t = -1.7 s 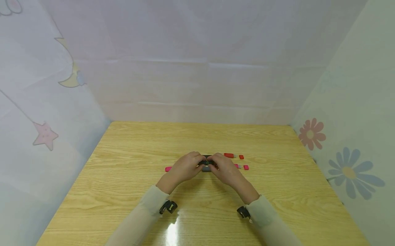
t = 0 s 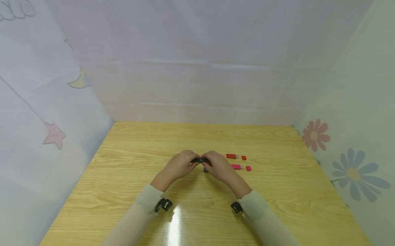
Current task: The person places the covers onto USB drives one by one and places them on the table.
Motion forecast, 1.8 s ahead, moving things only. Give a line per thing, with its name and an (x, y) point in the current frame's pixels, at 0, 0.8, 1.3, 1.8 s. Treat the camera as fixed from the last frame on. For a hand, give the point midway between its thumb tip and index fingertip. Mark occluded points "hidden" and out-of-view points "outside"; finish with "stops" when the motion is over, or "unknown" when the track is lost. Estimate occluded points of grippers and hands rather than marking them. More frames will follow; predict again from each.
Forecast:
black USB drive: (197, 161) (189, 159) (184, 157) (181, 156)
black USB cap: (204, 160) (196, 158) (191, 156) (187, 156)
left hand: (203, 163) (194, 161) (187, 158) (184, 158)
right hand: (205, 163) (197, 160) (191, 158) (188, 157)

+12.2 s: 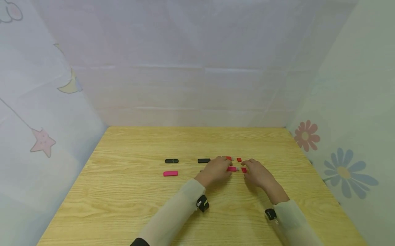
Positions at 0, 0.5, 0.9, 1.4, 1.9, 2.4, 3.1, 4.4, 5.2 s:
pink USB drive: (231, 169) (231, 169) (232, 169) (232, 169) (232, 169) (233, 169) (233, 169) (224, 167) (217, 168)
pink USB cap: (244, 170) (244, 170) (244, 170) (244, 170) (244, 170) (244, 170) (246, 167) (239, 167) (232, 167)
left hand: (236, 171) (236, 172) (235, 172) (235, 173) (235, 171) (237, 171) (237, 172) (228, 170) (221, 169)
right hand: (247, 171) (248, 171) (247, 172) (247, 172) (248, 172) (248, 172) (250, 169) (241, 168) (234, 169)

